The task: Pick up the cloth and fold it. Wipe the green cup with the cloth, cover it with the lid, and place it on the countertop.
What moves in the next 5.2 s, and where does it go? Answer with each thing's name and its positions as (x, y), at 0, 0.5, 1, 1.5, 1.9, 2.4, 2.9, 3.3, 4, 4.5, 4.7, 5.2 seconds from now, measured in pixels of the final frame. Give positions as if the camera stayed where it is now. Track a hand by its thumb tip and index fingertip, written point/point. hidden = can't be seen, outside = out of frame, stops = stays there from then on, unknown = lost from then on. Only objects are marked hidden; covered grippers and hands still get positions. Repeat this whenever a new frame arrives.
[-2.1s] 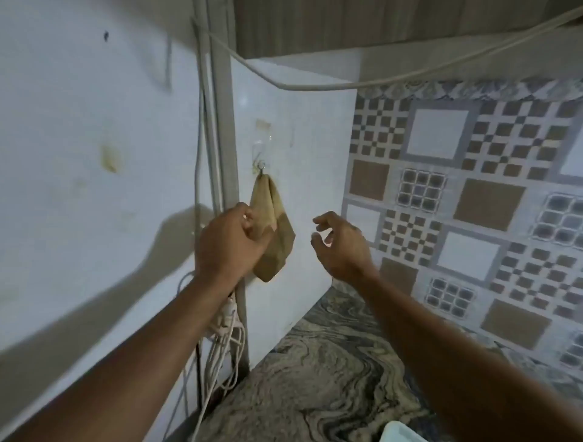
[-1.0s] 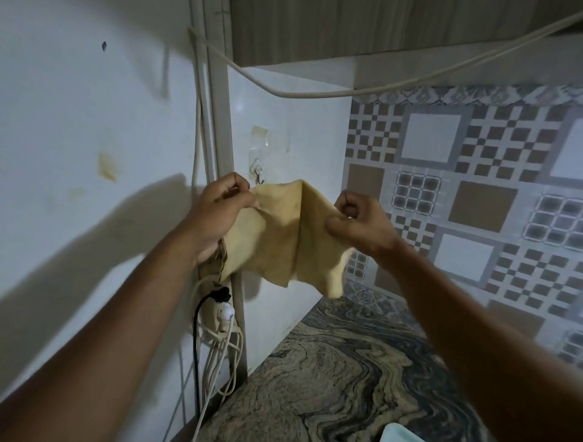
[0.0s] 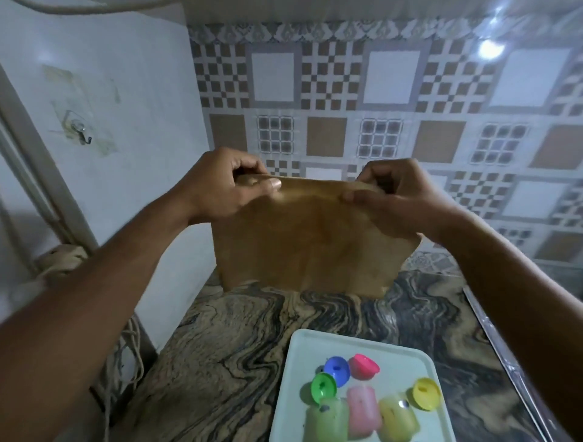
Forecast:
tan cloth: (310, 237) (369, 268) (392, 280) (407, 266) (388, 306) (377, 354) (419, 407) (416, 422) (412, 365) (407, 351) (416, 334) (422, 361)
translucent green cup: (330, 421) (330, 421) (330, 421) (330, 421) (330, 421) (330, 421) (330, 421) (344, 410) (373, 341) (387, 337) (393, 346) (386, 323)
left hand: (277, 180)/(276, 184) (332, 191)/(333, 199) (397, 218)/(408, 213) (386, 256)/(392, 256) (389, 264)/(393, 256) (371, 315)/(354, 315) outside/(333, 391) (336, 441)/(331, 391) (363, 365)/(355, 307) (388, 362)/(367, 307) (390, 364)/(368, 314) (383, 348)/(345, 298)
right hand: (344, 192)/(354, 198) (407, 228)/(395, 223) (404, 212)/(394, 198) (428, 203)/(428, 194) (412, 251)/(379, 271) (364, 336)/(366, 327) (413, 371)/(414, 386) (412, 397)/(414, 399) (409, 350)/(416, 344) (397, 340)/(405, 333) (404, 322)/(410, 322) (416, 343)/(427, 341)

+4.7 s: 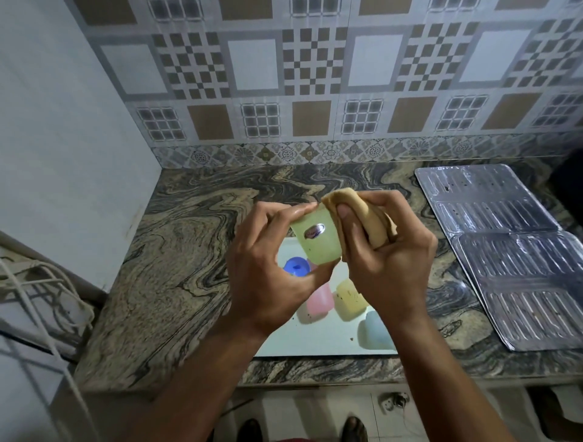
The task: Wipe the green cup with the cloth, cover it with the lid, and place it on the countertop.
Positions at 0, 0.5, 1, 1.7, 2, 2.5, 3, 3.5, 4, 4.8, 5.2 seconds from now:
tan cloth: (360, 219) (366, 244) (351, 244) (359, 252) (358, 251) (340, 253) (343, 268) (363, 226) (354, 258) (352, 258) (347, 240)
translucent green cup: (318, 235) (302, 206) (297, 212) (296, 200) (297, 209) (283, 205) (294, 213) (298, 227) (297, 209) (288, 207) (298, 215)
left hand: (335, 255)/(307, 207) (325, 240)/(276, 193) (320, 251)/(289, 193) (319, 248)/(269, 197) (315, 247)/(275, 198) (316, 251)/(260, 198) (311, 248)/(272, 206) (322, 256)/(272, 220) (318, 245)/(273, 196) (319, 251)/(274, 202) (319, 258)/(289, 207)
right hand: (347, 208)/(354, 207) (360, 227)/(371, 223) (336, 228)/(352, 217) (345, 230)/(365, 219) (345, 233)/(362, 218) (326, 236)/(344, 225) (323, 252)/(340, 239) (350, 205)/(365, 199) (342, 243)/(353, 232) (339, 240)/(353, 227) (332, 226)/(342, 217)

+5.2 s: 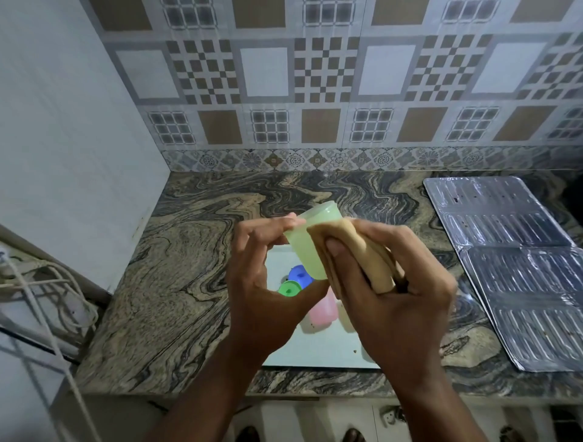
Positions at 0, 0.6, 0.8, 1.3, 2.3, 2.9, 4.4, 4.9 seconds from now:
tan cloth: (355, 255) (364, 269) (368, 270) (370, 240) (362, 256) (372, 258) (363, 260) (359, 250)
translucent green cup: (310, 237) (304, 230) (305, 232) (314, 240) (304, 230) (313, 234) (314, 245) (313, 263)
left hand: (326, 270)/(297, 219) (320, 266)/(277, 216) (318, 264)/(277, 219) (332, 272)/(287, 227) (321, 266)/(282, 215) (322, 252)/(289, 249) (314, 243)/(333, 239) (334, 284)/(314, 232)
right hand: (340, 240)/(352, 231) (358, 249)/(365, 242) (354, 248)/(368, 241) (359, 215)/(368, 214) (351, 236)/(361, 232) (371, 226)/(375, 244) (357, 238)/(365, 241) (344, 224)/(344, 229)

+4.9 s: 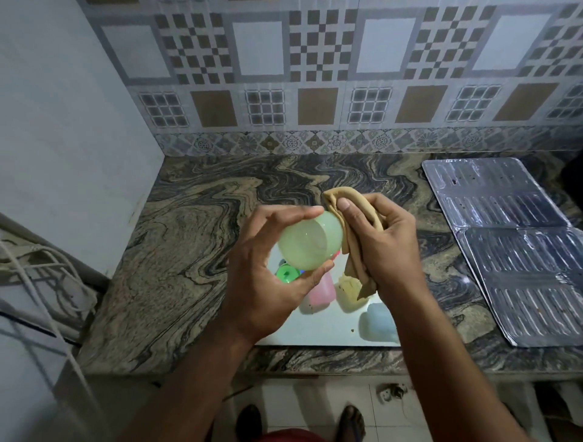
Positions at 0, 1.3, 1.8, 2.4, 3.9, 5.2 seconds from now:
tan cloth: (355, 228) (328, 270) (366, 288) (349, 296) (332, 252) (356, 256)
translucent green cup: (310, 240) (207, 316) (211, 317) stops
green spouted lid: (288, 273) (288, 273) (288, 273) (282, 278) (296, 269) (322, 232)
left hand: (330, 261)/(310, 208) (235, 314)/(222, 280) (269, 305)/(282, 289) (266, 297)/(276, 290) (285, 281)/(290, 271) (310, 243)/(309, 229)
right hand: (341, 202)/(341, 207) (320, 244)/(321, 253) (361, 262)/(361, 270) (340, 270)/(342, 279) (322, 229)/(333, 244) (352, 229)/(356, 236)

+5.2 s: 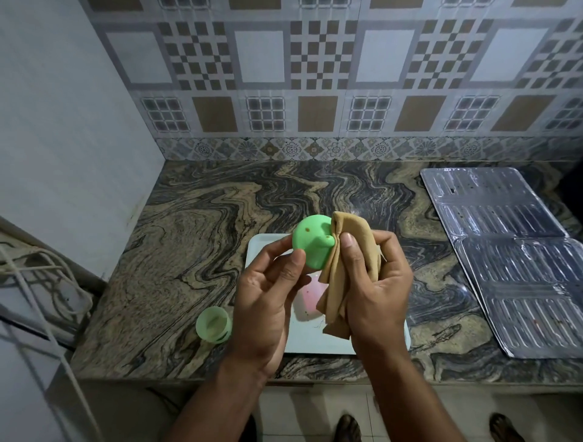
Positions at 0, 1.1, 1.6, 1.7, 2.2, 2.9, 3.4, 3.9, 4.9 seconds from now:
tan cloth: (351, 264) (342, 256) (367, 234) (351, 241) (344, 274) (341, 254) (357, 245) (335, 250) (308, 268)
green spouted lid: (314, 242) (301, 248) (300, 244) (303, 241) (297, 217) (298, 231) (296, 230) (293, 235) (245, 242)
left hand: (305, 251)/(305, 236) (295, 253)/(302, 230) (290, 247)/(292, 230) (293, 246)/(297, 230) (287, 228)/(291, 213) (290, 239)/(291, 224) (277, 235)/(285, 217) (300, 246)/(284, 230) (233, 243)/(235, 241)
right hand: (347, 237)/(351, 245) (327, 239)/(339, 237) (358, 214)/(370, 214) (340, 222)/(351, 220) (331, 256)/(342, 259) (322, 240)/(324, 236) (341, 228)/(354, 230) (320, 229)/(329, 232) (292, 254)/(298, 253)

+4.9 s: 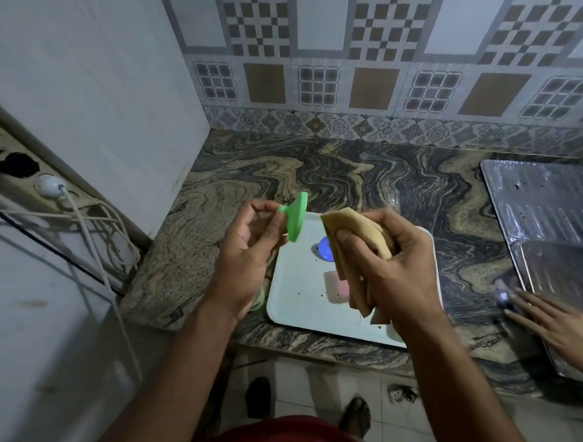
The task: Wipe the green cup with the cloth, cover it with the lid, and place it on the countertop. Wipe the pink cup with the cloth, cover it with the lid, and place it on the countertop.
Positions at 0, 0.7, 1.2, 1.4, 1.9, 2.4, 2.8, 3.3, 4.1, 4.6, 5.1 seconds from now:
tan cloth: (357, 251) (317, 278) (322, 283) (325, 281) (333, 283) (332, 284) (338, 285) (410, 279) (444, 306) (403, 260) (409, 268)
translucent green cup: (258, 299) (258, 299) (258, 299) (258, 299) (244, 310) (248, 309) (249, 308) stops
green spouted lid: (296, 216) (240, 293) (245, 294) (245, 295) (245, 294) (248, 294) stops
translucent pink cup: (342, 287) (342, 287) (342, 287) (342, 287) (342, 287) (342, 287) (342, 287) (342, 287) (363, 257) (359, 244) (343, 228)
left hand: (283, 216)/(283, 214) (246, 285)/(238, 286) (250, 287)/(242, 285) (250, 286)/(242, 286) (265, 306)/(241, 289) (262, 309)/(245, 288) (268, 306)/(243, 287) (295, 286)/(279, 263) (362, 281)/(351, 239) (376, 274)/(353, 223) (354, 262)/(319, 213)
right hand: (341, 234)/(349, 233) (305, 261)/(310, 260) (309, 266)/(316, 265) (314, 265)/(321, 266) (321, 266)/(329, 265) (320, 267)/(326, 265) (325, 268)/(331, 266) (404, 263)/(409, 268) (432, 287)/(450, 273) (390, 244)/(403, 240) (398, 243)/(407, 243)

